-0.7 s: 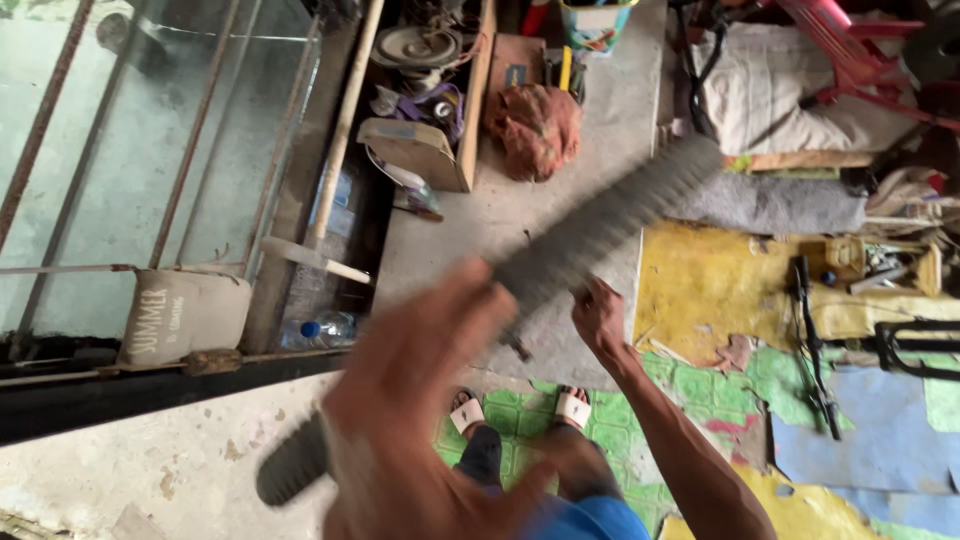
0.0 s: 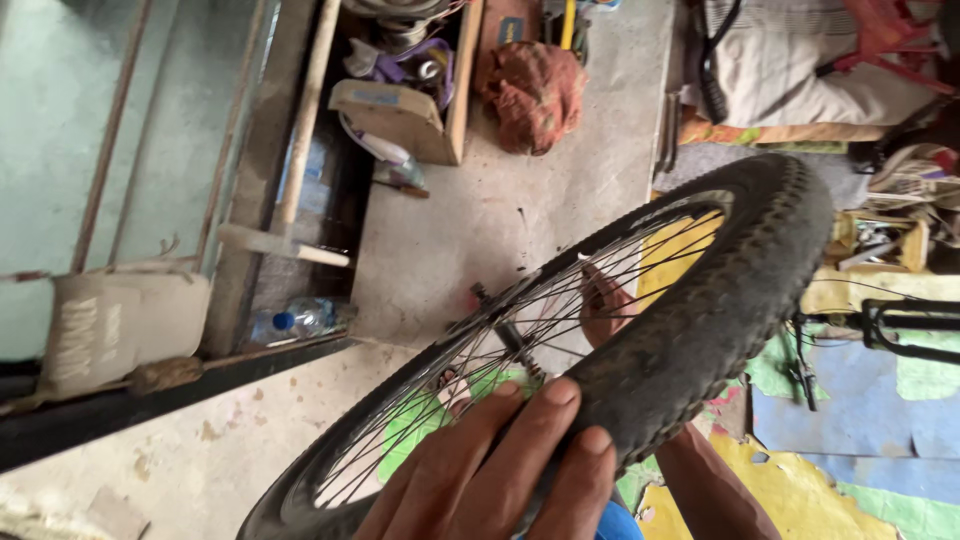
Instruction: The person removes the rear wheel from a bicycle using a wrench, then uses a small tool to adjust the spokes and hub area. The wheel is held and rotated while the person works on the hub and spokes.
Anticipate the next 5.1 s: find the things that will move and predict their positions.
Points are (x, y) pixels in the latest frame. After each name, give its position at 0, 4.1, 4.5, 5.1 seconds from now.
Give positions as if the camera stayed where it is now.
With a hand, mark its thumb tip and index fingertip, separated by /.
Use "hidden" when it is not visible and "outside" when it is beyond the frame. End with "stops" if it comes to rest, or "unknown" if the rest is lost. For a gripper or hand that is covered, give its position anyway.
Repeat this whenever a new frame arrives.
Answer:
black spoked bicycle wheel: (507, 339) (491, 302) (498, 313) (497, 312)
small thin metal tool: (585, 262) (525, 294) (518, 297) (509, 302)
left hand: (587, 487)/(589, 432) (468, 157)/(395, 96) (466, 169)/(423, 93) (473, 171)/(418, 102)
right hand: (602, 294)/(598, 278) (541, 293)/(542, 270) (543, 272)/(536, 252) (523, 287)/(512, 264)

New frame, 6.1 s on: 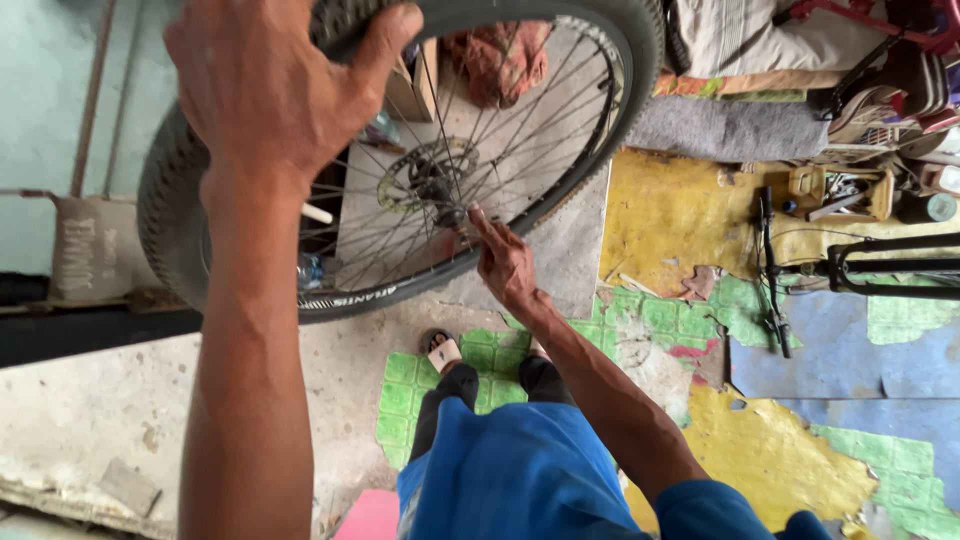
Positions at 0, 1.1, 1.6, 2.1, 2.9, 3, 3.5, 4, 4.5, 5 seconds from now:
left hand: (394, 32)/outside (387, 32)/outside (388, 35)/(329, 11) (374, 31)/outside (371, 61)/(310, 4) (371, 53)/outside (374, 55)/(305, 3) (369, 60)/(304, 9) (361, 73)/(294, 5) (363, 69)/(303, 13)
right hand: (483, 236)/(468, 209) (528, 217)/(515, 190) (551, 205)/(536, 180) (513, 217)/(510, 189) (519, 208)/(508, 187) (492, 227)/(478, 203) (475, 230)/(468, 211) (476, 232)/(472, 211) (492, 223)/(490, 201) (493, 223)/(488, 204)

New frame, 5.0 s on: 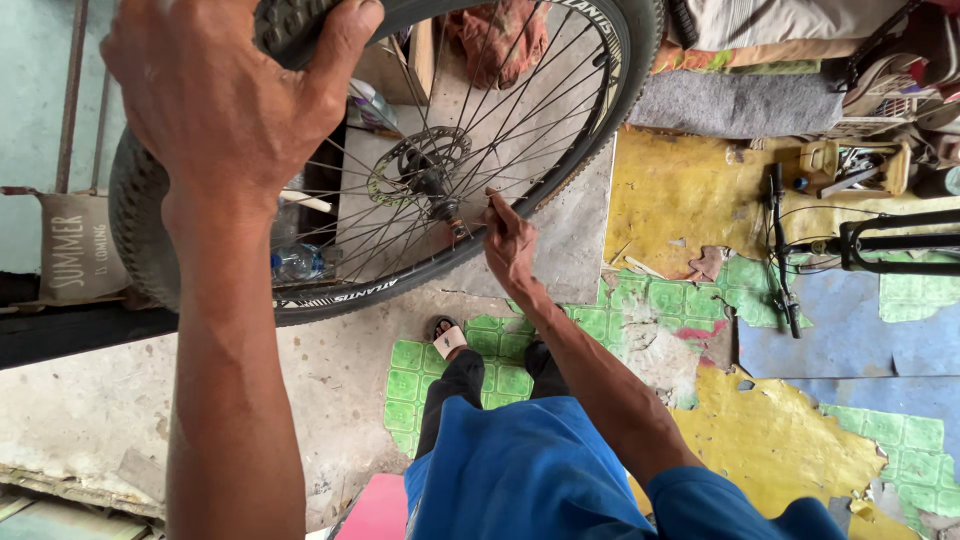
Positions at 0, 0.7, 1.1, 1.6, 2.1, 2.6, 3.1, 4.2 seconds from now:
small thin metal tool: (474, 225) (496, 203) (490, 208) (465, 189) (464, 222) (468, 207) (478, 211) hidden
left hand: (343, 48)/outside (335, 15)/outside outside (291, 15)/outside (293, 31)/outside (308, 49)/outside (331, 49)/outside (388, 34)/outside
right hand: (493, 205)/(487, 186) (506, 209)/(504, 186) (511, 191)/(509, 192) (489, 193)/(484, 190) (481, 206)/(481, 180) (487, 207)/(483, 185) (503, 214)/(497, 194) (484, 217)/(474, 197)

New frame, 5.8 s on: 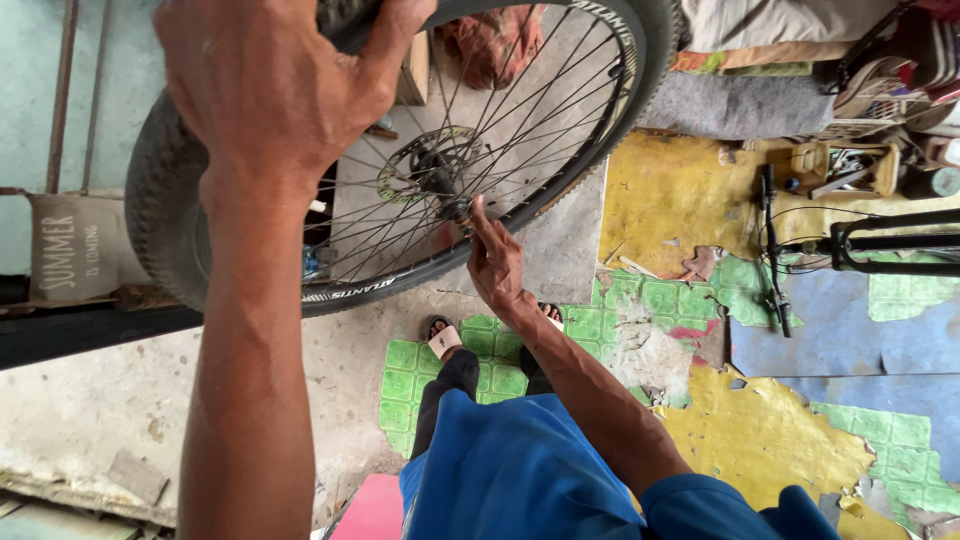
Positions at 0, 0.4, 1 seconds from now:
right hand: (479, 228)/(476, 198) (502, 220)/(499, 197) (564, 183)/(558, 159)

